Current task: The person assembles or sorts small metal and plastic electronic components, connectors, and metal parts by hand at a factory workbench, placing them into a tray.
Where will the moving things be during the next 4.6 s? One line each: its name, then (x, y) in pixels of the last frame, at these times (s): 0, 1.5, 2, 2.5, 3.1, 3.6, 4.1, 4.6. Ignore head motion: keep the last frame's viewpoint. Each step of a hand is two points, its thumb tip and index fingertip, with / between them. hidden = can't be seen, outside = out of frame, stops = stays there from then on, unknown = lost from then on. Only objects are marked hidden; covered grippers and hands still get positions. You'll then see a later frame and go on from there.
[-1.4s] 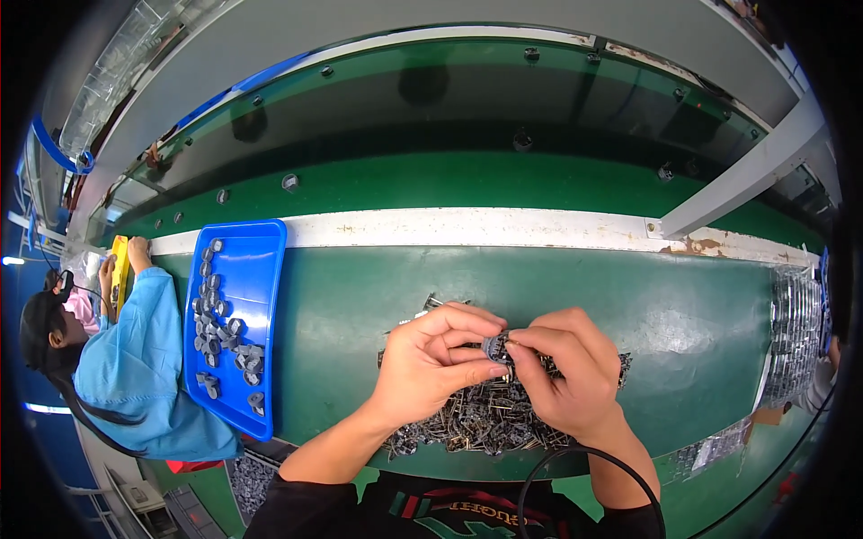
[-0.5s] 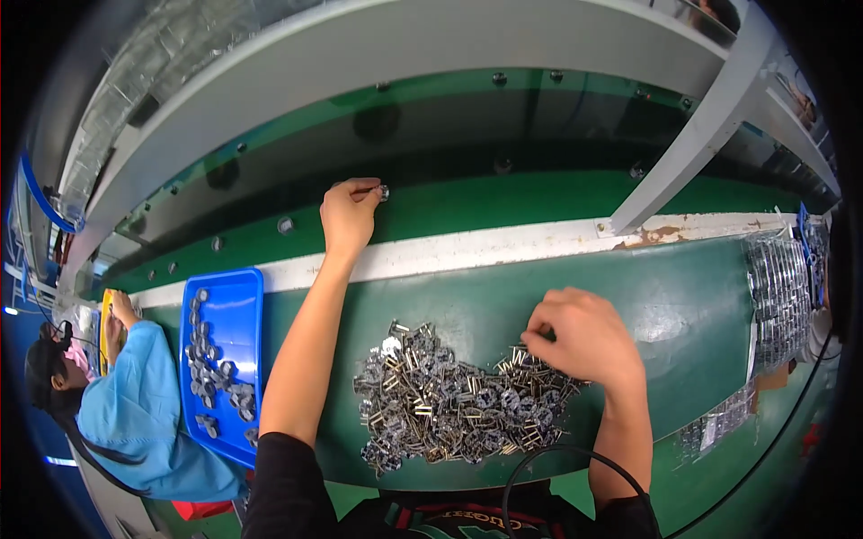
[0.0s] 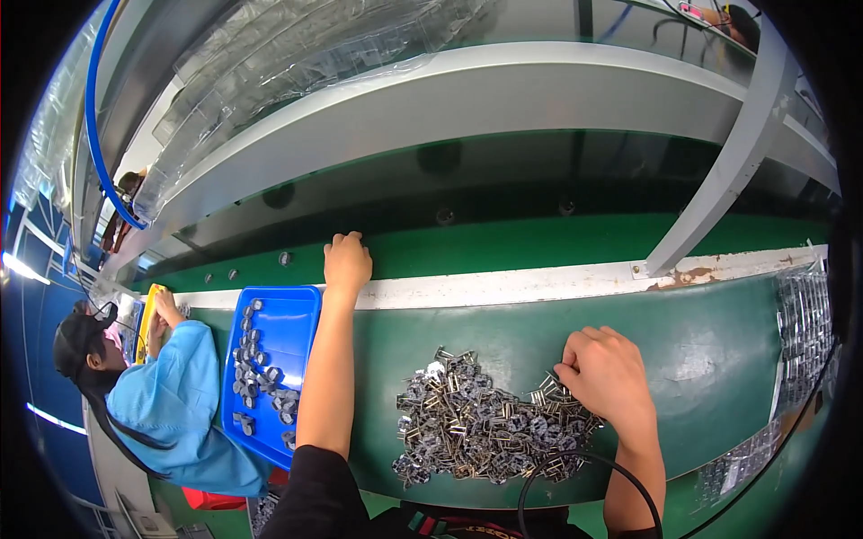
gray plastic cap: hidden (468, 368) (421, 235) (497, 231) stops
gray plastic cap: (285, 257) (285, 257) (285, 257) (345, 249) (467, 367) (481, 374) (478, 372) (478, 339)
metal-pronged plug insert: (553, 381) hidden hidden (441, 228) stops
metal-pronged plug insert: hidden hidden (544, 385) (527, 383) (502, 379) (504, 374) (501, 389) hidden
left hand: (364, 246)/(359, 234) (494, 394)/(503, 360) (427, 228)/(421, 223) (345, 259)/(342, 245) (490, 394)/(482, 361) (492, 406)/(495, 367) (496, 401)/(492, 360) (471, 354)/(467, 329)
right hand: (565, 368)/(577, 364) (511, 383)/(499, 370) (554, 377)/(561, 370) (545, 365)/(524, 355) (508, 380)/(512, 367) (511, 371)/(513, 363) (506, 384)/(508, 375) (574, 342)/(567, 331)

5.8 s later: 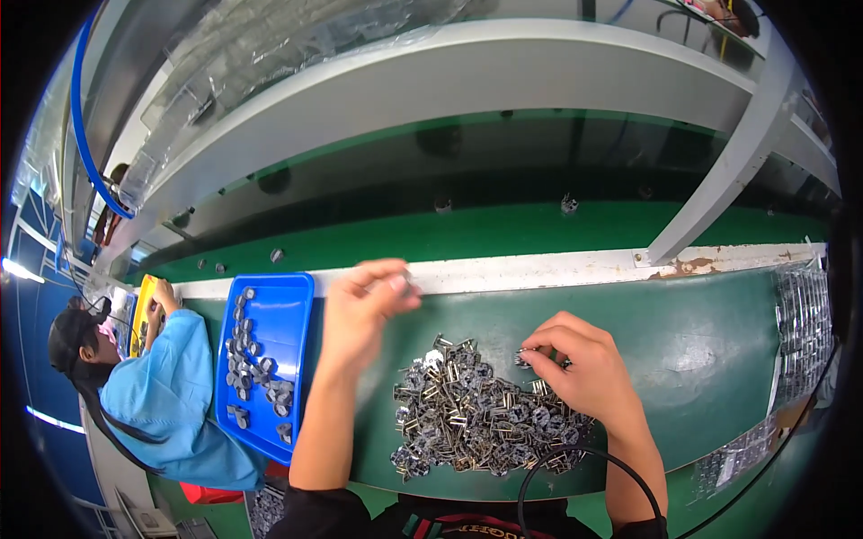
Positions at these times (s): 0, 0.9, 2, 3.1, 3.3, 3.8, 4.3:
gray plastic cap: (406, 282) (426, 361) (409, 199) stops
gray plastic cap: (276, 255) (276, 255) (313, 251) (445, 369) (451, 372) (457, 372) (409, 239)
metal-pronged plug insert: (523, 358) (481, 382) hidden hidden hidden hidden hidden
left hand: (395, 281)/(397, 265) (491, 396)/(501, 360) (306, 259)/(301, 248) (486, 389)/(501, 350) (486, 393)/(503, 351) (486, 393)/(501, 350) (407, 234)/(403, 223)
right hand: (529, 357)/(531, 349) (495, 381)/(488, 372) (540, 363)/(538, 362) (500, 370)/(501, 363) (502, 371)/(502, 364) (496, 369)/(494, 361) (566, 359)/(566, 343)

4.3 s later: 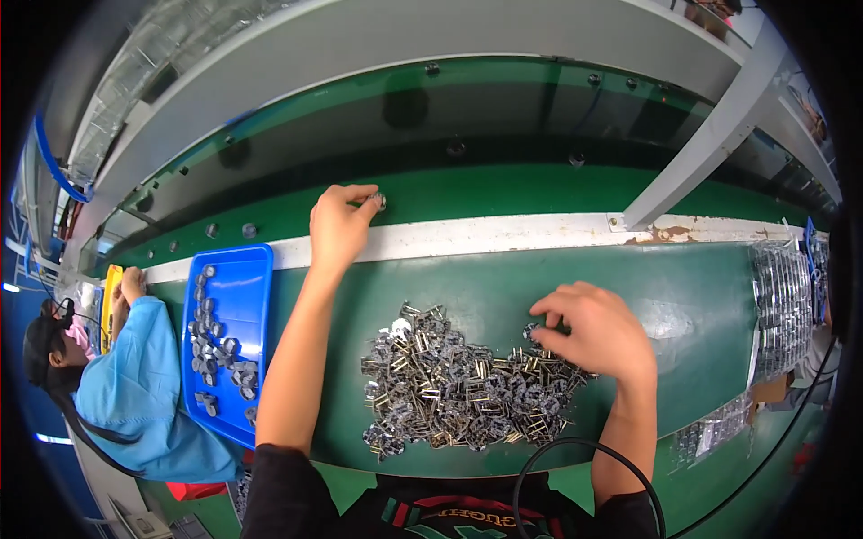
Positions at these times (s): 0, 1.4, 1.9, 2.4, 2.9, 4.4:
gray plastic cap: (380, 201) (408, 172) stops
gray plastic cap: (248, 230) (308, 207) (459, 341) (461, 342) (471, 355) (491, 174)
metal-pronged plug insert: (533, 333) (493, 319) (477, 339) (488, 343) (480, 360) (491, 168)
left hand: (377, 199)/(373, 188) (312, 216)/(312, 193) (442, 345)/(449, 308) (457, 362)/(458, 320) (467, 371)/(467, 336) (216, 279)/(207, 264)
right hand: (546, 328)/(545, 311) (502, 323)/(496, 308) (480, 341)/(480, 326) (491, 335)/(495, 318) (478, 350)/(480, 337) (537, 321)/(538, 308)

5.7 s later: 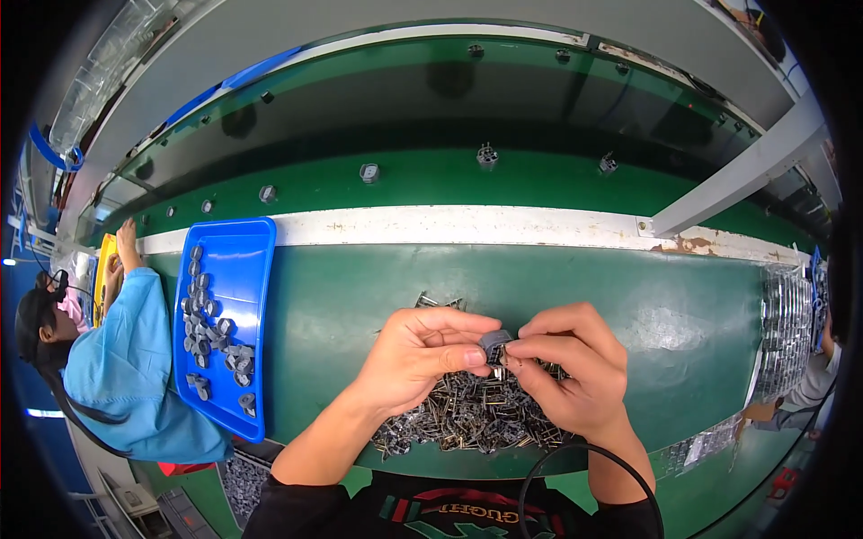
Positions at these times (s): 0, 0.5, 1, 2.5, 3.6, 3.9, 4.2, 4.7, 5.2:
gray plastic cap: (495, 341) (491, 346) (481, 188) (640, 143) stops
gray plastic cap: (369, 172) (369, 172) hidden (504, 356) (498, 154) (519, 152) stops
gray plastic cap: (267, 194) (267, 194) (267, 194) (267, 194) (388, 179) (402, 179) (488, 287) (515, 329) (514, 319)
metal-pronged plug insert: hidden hidden (566, 331) (508, 353) (504, 151) (519, 146) stops
metal-pronged plug insert: hidden hidden hidden hidden (552, 330) (546, 311) (524, 319) (511, 323) (510, 317)
left hand: (475, 353)/(493, 319) (479, 352)/(496, 324) (468, 194)/(464, 173) (492, 362)/(514, 321) (458, 152)/(452, 138) (404, 194)/(402, 166) (468, 303)/(491, 250) (492, 341)/(515, 291) (497, 320)/(507, 274)
right hand: (511, 353)/(516, 345) (501, 350)/(501, 339) (564, 327)/(557, 307) (512, 342)/(511, 331) (553, 343)/(545, 331) (547, 312)/(554, 302) (531, 323)/(536, 307) (519, 321)/(523, 313) (526, 316)/(514, 298)

